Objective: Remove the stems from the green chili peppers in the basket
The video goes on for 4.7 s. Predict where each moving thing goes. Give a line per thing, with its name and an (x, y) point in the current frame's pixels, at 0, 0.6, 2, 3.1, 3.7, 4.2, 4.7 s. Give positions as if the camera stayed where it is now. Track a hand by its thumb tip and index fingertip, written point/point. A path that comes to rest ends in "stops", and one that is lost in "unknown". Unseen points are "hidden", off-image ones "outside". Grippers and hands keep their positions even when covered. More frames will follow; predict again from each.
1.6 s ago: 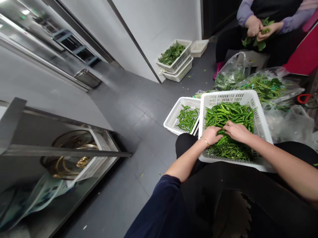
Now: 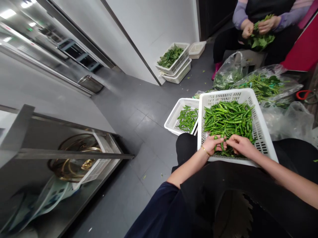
bunch of green chili peppers: (220, 141) (212, 146) (220, 145) (210, 140) (213, 138) (206, 134) (215, 134)
left hand: (226, 140)/(226, 139) (217, 144)/(216, 143) (227, 142)/(221, 145) (217, 141)/(216, 138) (221, 138)/(218, 136) (215, 133)/(213, 131) (222, 138)/(219, 135)
right hand: (226, 142)/(229, 147) (211, 134)/(209, 129) (225, 138)/(225, 141) (223, 124)/(225, 126) (226, 134)/(226, 134) (229, 143)/(237, 148) (223, 132)/(228, 137)

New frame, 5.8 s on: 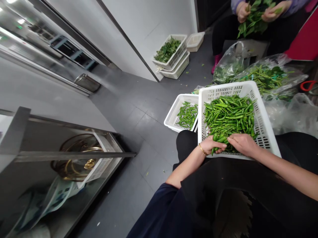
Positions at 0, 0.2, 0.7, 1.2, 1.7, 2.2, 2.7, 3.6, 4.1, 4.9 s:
bunch of green chili peppers: (220, 140) (218, 137) (216, 126) (210, 127) (219, 127) (214, 127) (222, 129) (219, 129) (200, 121) hidden
left hand: (228, 146)/(225, 146) (228, 145)/(222, 142) (225, 131)/(219, 128) (219, 128)/(213, 128) (228, 134)/(223, 128) (221, 133)/(217, 129) (229, 138)/(226, 131) (228, 132)/(229, 128) (208, 122)/(205, 121) (226, 131)/(227, 132)
right hand: (227, 139)/(232, 146) (231, 136)/(228, 129) (229, 125)/(229, 126) (222, 130)/(223, 125) (226, 126)/(230, 130) (228, 129)/(228, 129) (233, 131)/(234, 134) (229, 123)/(230, 125) (233, 134)/(236, 135) (228, 127)/(225, 129)

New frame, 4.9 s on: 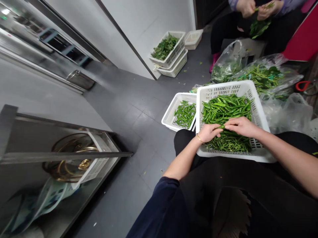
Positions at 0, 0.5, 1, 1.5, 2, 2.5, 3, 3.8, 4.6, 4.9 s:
bunch of green chili peppers: (222, 127) (211, 128) (221, 130) (213, 132) (221, 128) (225, 138) (221, 127) (221, 133) (217, 132) (215, 131)
left hand: (225, 131)/(225, 131) (217, 124)/(215, 129) (230, 132)/(228, 135) (220, 128)/(220, 130) (232, 129)/(225, 129) (231, 132)/(226, 135) (234, 131)/(232, 130) (230, 128)/(229, 132) (225, 131)/(226, 129) (229, 128)/(220, 131)
right hand: (227, 127)/(224, 128) (226, 132)/(229, 132) (223, 123)/(227, 127) (231, 129)/(232, 131) (233, 132)/(232, 133) (231, 145)/(232, 150) (246, 134)/(245, 135) (249, 130)/(253, 134) (243, 133)/(242, 131) (239, 133)/(238, 130)

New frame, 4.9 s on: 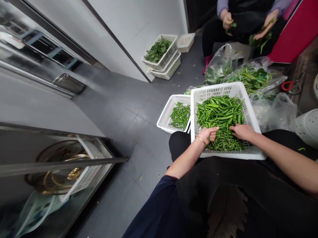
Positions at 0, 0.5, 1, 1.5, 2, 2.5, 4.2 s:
bunch of green chili peppers: (209, 132) (213, 127) (210, 133) (213, 133) (211, 133) (217, 130) (211, 131)
left hand: (222, 129)/(214, 132) (223, 125)/(220, 126) (217, 131)/(217, 129) (224, 130)/(220, 133) (219, 129)/(217, 131) (225, 127)/(221, 130) (222, 131)/(218, 133)
right hand: (233, 133)/(231, 130) (224, 131)/(225, 134) (234, 137)/(237, 135) (231, 131)/(233, 132) (236, 135)/(232, 133) (225, 133)/(229, 138) unknown

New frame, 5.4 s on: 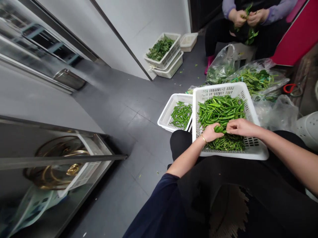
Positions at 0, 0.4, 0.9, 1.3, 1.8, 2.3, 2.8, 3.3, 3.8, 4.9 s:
bunch of green chili peppers: (219, 130) (202, 124) (206, 128) (204, 125) (209, 129) (195, 123) (203, 122) (213, 131) (174, 109) hidden
right hand: (227, 131)/(229, 133) (219, 133)/(219, 131) (215, 131)/(216, 130) (224, 125)/(225, 127) (217, 126)/(218, 129) (218, 127)/(219, 127) (219, 126)/(220, 128) (217, 125)/(220, 127) (218, 135)/(221, 135) (218, 138)/(223, 140)

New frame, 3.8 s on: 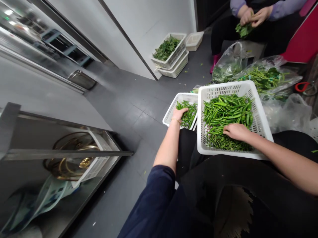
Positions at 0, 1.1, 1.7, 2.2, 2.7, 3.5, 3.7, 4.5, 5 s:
bunch of green chili peppers: hidden (222, 134) (200, 132) (221, 138) (222, 135) (218, 138) (215, 133) (209, 132) (217, 129)
left hand: (191, 109)/(187, 108) (223, 138)/(226, 136) (202, 127)/(205, 128) (228, 141)/(223, 143) (227, 131)/(227, 133) (229, 136)/(225, 137) (223, 134)/(221, 133) (218, 131)/(216, 131) (226, 130)/(222, 131)
right hand: (224, 134)/(228, 135) (225, 138)/(230, 140) (216, 129)/(213, 129) (225, 140)/(228, 146) (236, 136)/(239, 138) (235, 129)/(233, 127) (233, 124)/(233, 125) (228, 133)/(230, 133) (228, 129)/(228, 130)

